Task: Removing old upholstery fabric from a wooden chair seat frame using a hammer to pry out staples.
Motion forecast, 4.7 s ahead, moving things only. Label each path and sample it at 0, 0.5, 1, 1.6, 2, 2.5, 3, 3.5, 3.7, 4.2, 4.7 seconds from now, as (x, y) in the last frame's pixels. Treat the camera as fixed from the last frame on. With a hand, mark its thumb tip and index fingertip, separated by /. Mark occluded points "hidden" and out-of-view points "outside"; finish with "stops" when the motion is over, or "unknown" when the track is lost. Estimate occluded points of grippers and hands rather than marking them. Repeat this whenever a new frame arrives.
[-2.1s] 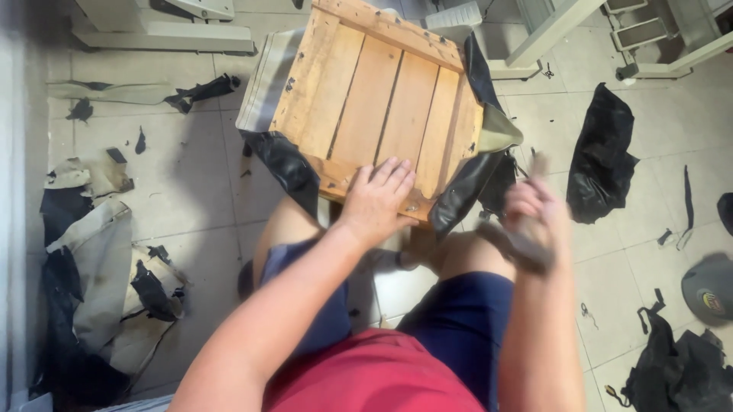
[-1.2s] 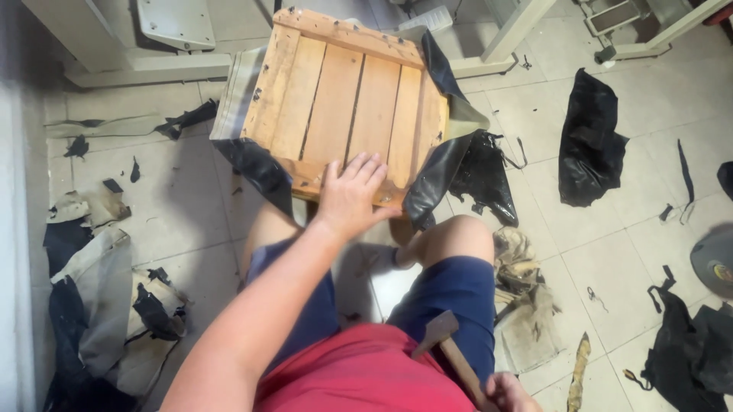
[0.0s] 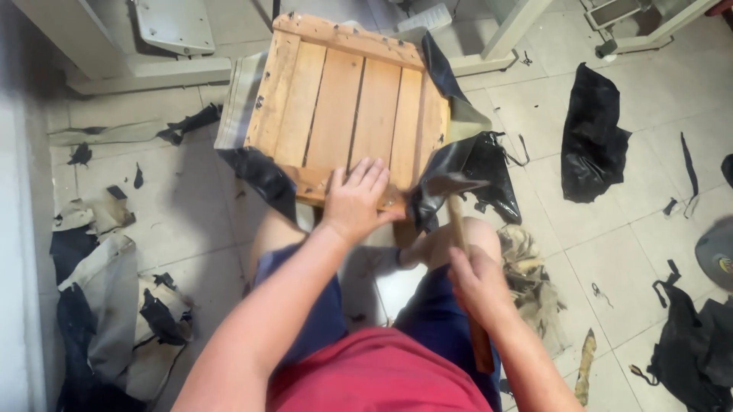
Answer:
wooden-handled hammer: (464, 246) (454, 239) (467, 232) (437, 244) (477, 265) (488, 240) (487, 227) (449, 227) (463, 226) (442, 220) (471, 224)
right hand: (450, 249)/(450, 265) (452, 263)/(461, 268) (461, 256)/(462, 250) (429, 258)/(436, 264) (470, 251)/(466, 270) (478, 250)/(485, 259) (473, 234)/(479, 249) (442, 236)/(449, 248) (454, 230)/(462, 246) (437, 232)/(449, 243) (464, 230)/(472, 244)

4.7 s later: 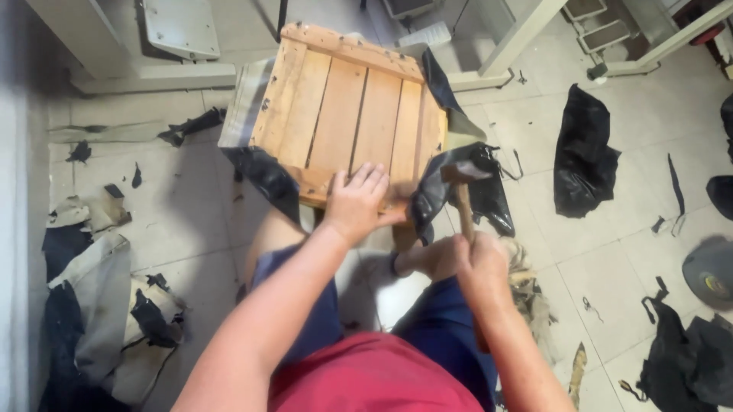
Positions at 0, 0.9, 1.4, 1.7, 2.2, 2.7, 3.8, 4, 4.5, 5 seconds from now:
wooden-handled hammer: (467, 229) (473, 208) (466, 219) (460, 228) (467, 246) (470, 349) (406, 185) (409, 184) (459, 112) (459, 112)
wooden chair seat with black vinyl cover: (350, 124) (354, 120) (351, 122) (348, 121) (349, 122) (355, 124) (359, 154) (357, 151) stops
left hand: (406, 218)/(387, 177) (403, 220)/(389, 175) (407, 217)/(389, 176) (405, 217)/(388, 176) (405, 217)/(388, 174) (238, 124)/(191, 113) (249, 178)/(221, 188) (222, 135)/(196, 146) (253, 118)/(240, 135) (255, 131)/(263, 154)
right hand: (460, 235)/(468, 249) (465, 224)/(479, 235) (458, 229)/(464, 242) (451, 240)/(467, 248) (449, 247)/(459, 245) (455, 360)/(471, 353) (397, 213)/(405, 200) (421, 243)/(427, 231) (428, 219)/(420, 220) (442, 213)/(447, 225)

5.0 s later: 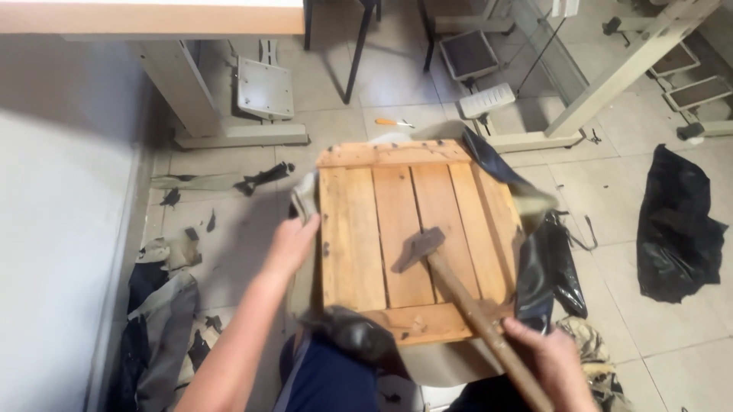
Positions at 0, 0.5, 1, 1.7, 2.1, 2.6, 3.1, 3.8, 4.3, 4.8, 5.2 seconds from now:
wooden chair seat with black vinyl cover: (412, 240) (421, 257) (414, 262) (426, 258) (420, 271) (422, 266) (405, 237) (411, 228) (419, 245) (397, 246) (390, 243)
left hand: (316, 215)/(322, 233) (357, 338)/(357, 364) (303, 286)/(296, 313) (338, 231)/(337, 241) (336, 248)/(325, 249) (327, 309)/(319, 306) (344, 296)/(339, 294) (386, 276)/(356, 276) (402, 301)/(383, 300) (369, 283)/(342, 277) (339, 285)/(321, 292)
right hand: (502, 321)/(507, 332) (540, 244)/(532, 233) (532, 244)/(547, 216) (515, 298)/(574, 298) (523, 309)/(549, 291) (543, 283)/(568, 245) (538, 204)/(517, 216) (526, 231)/(533, 220) (558, 219)/(538, 228) (482, 265)/(504, 274) (481, 264)/(497, 285)

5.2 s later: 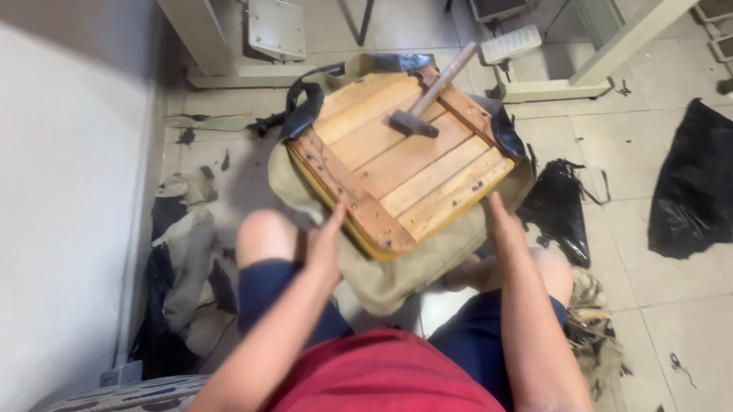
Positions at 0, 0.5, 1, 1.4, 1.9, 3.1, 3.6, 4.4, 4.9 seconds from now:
wooden chair seat with black vinyl cover: (396, 162) (422, 162) (436, 168) (431, 174) (431, 173) (436, 170) (444, 182) (445, 185) (441, 174)
left hand: (345, 197)/(328, 211) (355, 219)/(357, 240) (383, 235)/(371, 257) (407, 284)/(394, 289) (417, 293)/(409, 287) (473, 275)/(499, 219) (468, 252)/(506, 223) (470, 257)/(466, 209) (454, 239)/(444, 233)
right hand: (485, 188)/(500, 213) (482, 224)/(498, 236) (507, 203)/(504, 220) (498, 205)/(507, 195) (502, 198)/(508, 188) (431, 290)/(433, 291) (434, 312)/(444, 312) (469, 239)/(463, 261) (477, 264)/(476, 240)

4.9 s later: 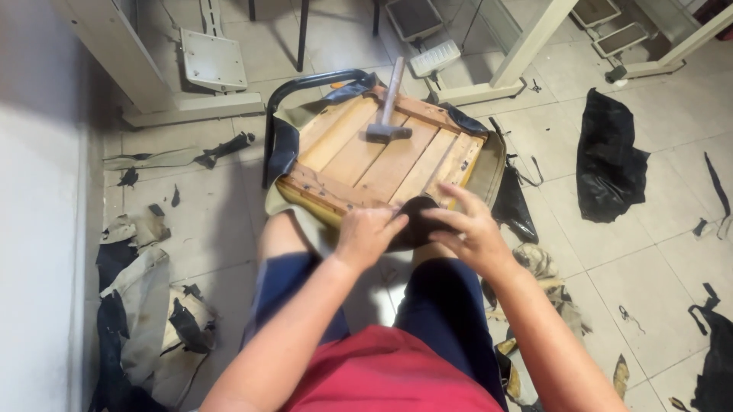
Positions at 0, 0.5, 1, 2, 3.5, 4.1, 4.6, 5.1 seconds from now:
wooden chair seat with black vinyl cover: (385, 160) (384, 157) (379, 158) (383, 147) hidden hidden hidden (400, 135)
left hand: (406, 217)/(398, 215) (400, 217)/(389, 220) (414, 242)/(399, 241) (405, 212)/(397, 214) unknown
right hand: (429, 233)/(424, 211) (427, 239)/(422, 204) (423, 243)/(427, 230) (407, 213)/(418, 206) (478, 246)/(479, 246) (477, 255)/(478, 258) (481, 265)/(488, 268) (506, 249)/(503, 253)

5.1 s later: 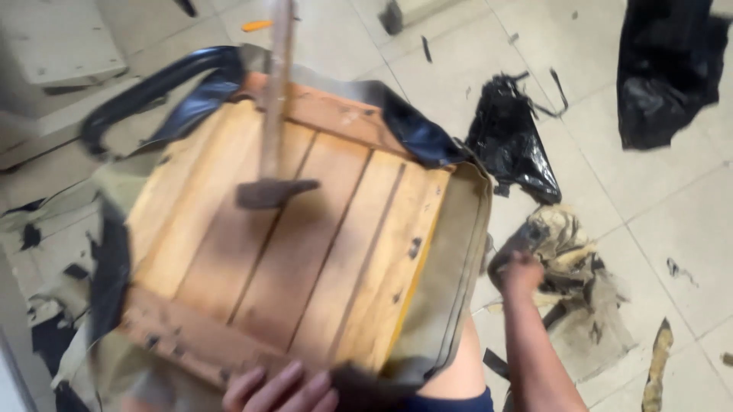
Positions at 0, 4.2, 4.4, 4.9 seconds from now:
wooden chair seat with black vinyl cover: (286, 235) hidden (157, 353) (245, 320)
right hand: (517, 254)/(514, 257) outside outside outside/(372, 385)

